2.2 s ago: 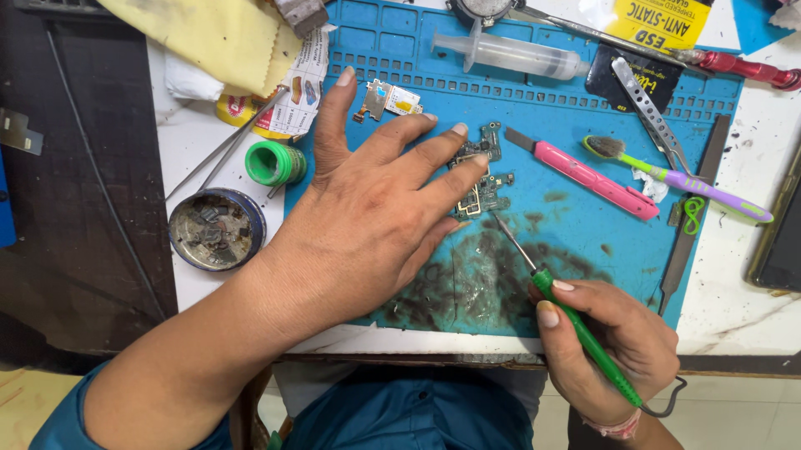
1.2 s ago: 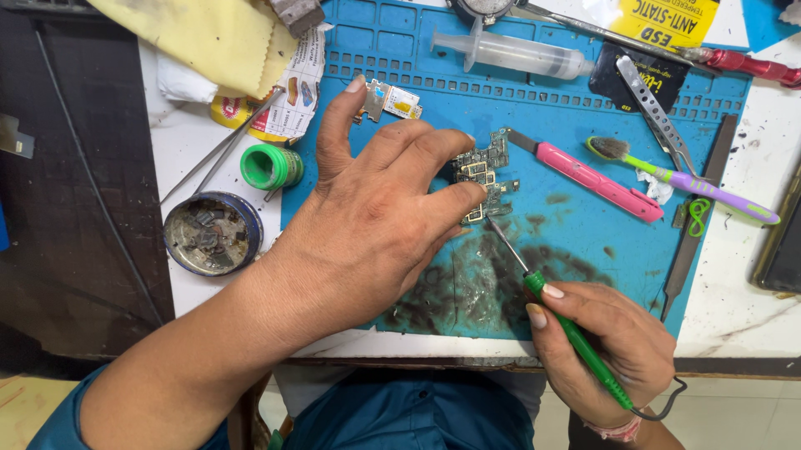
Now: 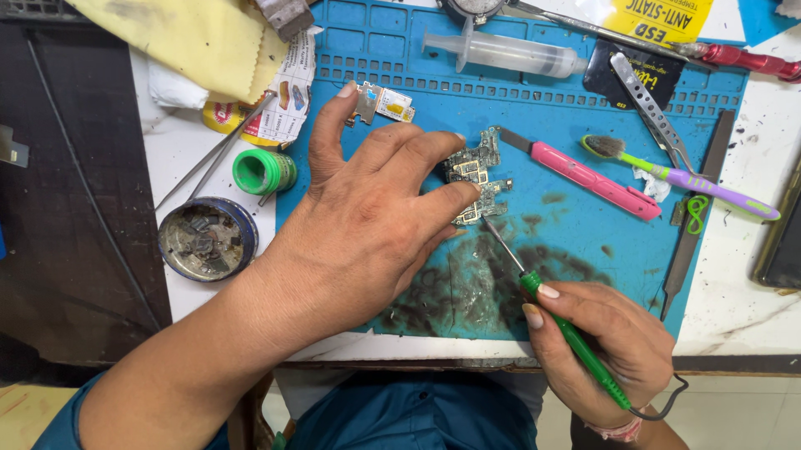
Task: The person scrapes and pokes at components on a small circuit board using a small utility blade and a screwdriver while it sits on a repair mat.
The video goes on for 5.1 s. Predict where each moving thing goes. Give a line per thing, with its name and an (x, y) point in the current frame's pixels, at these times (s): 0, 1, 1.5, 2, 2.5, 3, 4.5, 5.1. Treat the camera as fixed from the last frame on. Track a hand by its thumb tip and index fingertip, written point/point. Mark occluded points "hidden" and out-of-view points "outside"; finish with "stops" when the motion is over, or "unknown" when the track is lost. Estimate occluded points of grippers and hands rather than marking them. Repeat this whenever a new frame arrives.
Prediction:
small phone circuit board: (473, 179) (474, 180) (471, 178) (473, 179) (472, 179) (472, 179) (462, 225) (462, 225)
left hand: (447, 233)/(468, 194) (447, 231)/(469, 192) (448, 233)/(467, 194) (448, 231)/(468, 194) (447, 232)/(468, 195) (447, 231)/(467, 195) (441, 248)/(464, 230) (443, 250)/(466, 232)
right hand: (536, 301)/(549, 286) (539, 302)/(550, 286) (531, 303)/(542, 290) (536, 302)/(549, 290) (535, 302)/(546, 289) (536, 303)/(547, 289) (550, 308)/(565, 295) (546, 307)/(561, 297)

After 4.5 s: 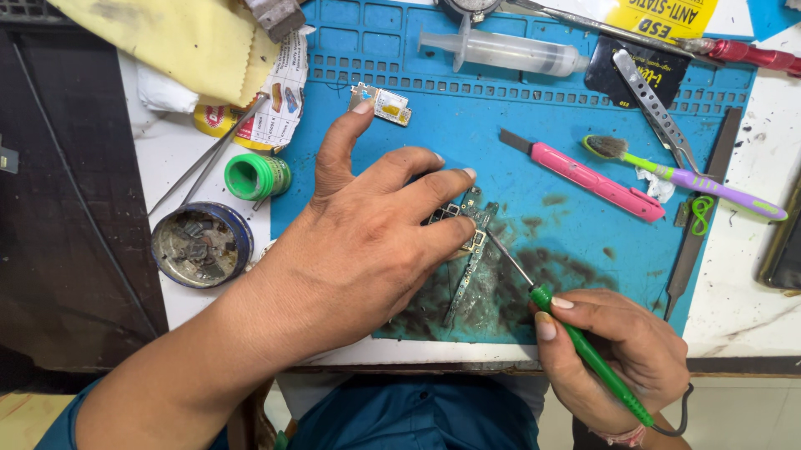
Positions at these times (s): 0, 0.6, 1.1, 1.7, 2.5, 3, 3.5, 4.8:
green-handled soldering iron: (572, 334) (571, 333) (571, 333) (577, 337) (604, 353) (595, 403) (583, 396) (652, 329)
small phone circuit board: (461, 226) (460, 226) (460, 226) (461, 227) (455, 254) (455, 254) (455, 254) (463, 236)
left hand: (439, 250)/(463, 232) (441, 252)/(465, 234) (439, 252)/(464, 234) (440, 253)/(464, 234) (387, 263)/(459, 119) (327, 210)/(454, 202) (412, 221)/(461, 172) (448, 272)/(454, 203)
right hand: (550, 311)/(566, 298) (546, 310)/(562, 299) (548, 308)/(563, 301) (556, 316)/(574, 304) (588, 331)/(605, 322) (575, 374)/(591, 373) (563, 364)/(579, 366) (636, 305)/(652, 303)

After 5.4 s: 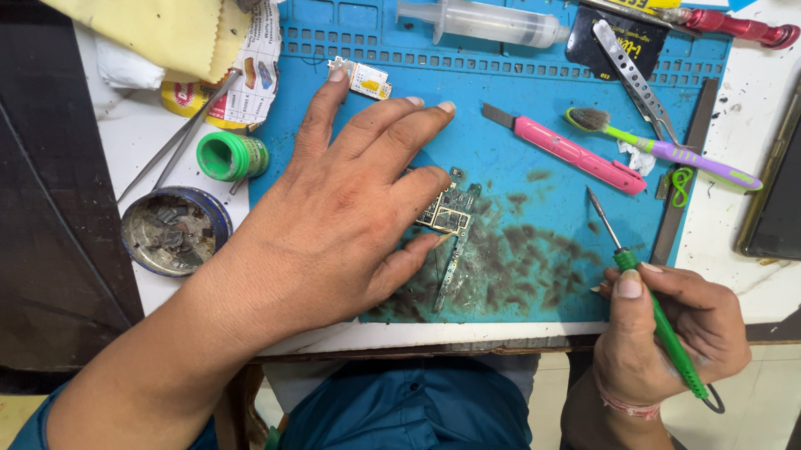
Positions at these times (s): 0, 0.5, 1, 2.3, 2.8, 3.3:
green-handled soldering iron: (648, 300) (648, 303) (645, 305) (563, 313) stops
small phone circuit board: (444, 211) (442, 213) (444, 212) (429, 221) (431, 222) (435, 224)
left hand: (432, 249)/(437, 181) (431, 249)/(435, 181) (432, 250)/(436, 179) (418, 263)/(435, 199) (422, 271)/(435, 207) (434, 282)/(425, 220)
right hand: (635, 274)/(651, 278) (635, 277)/(651, 281) (634, 276)/(650, 285) (540, 290)/(556, 282) stops

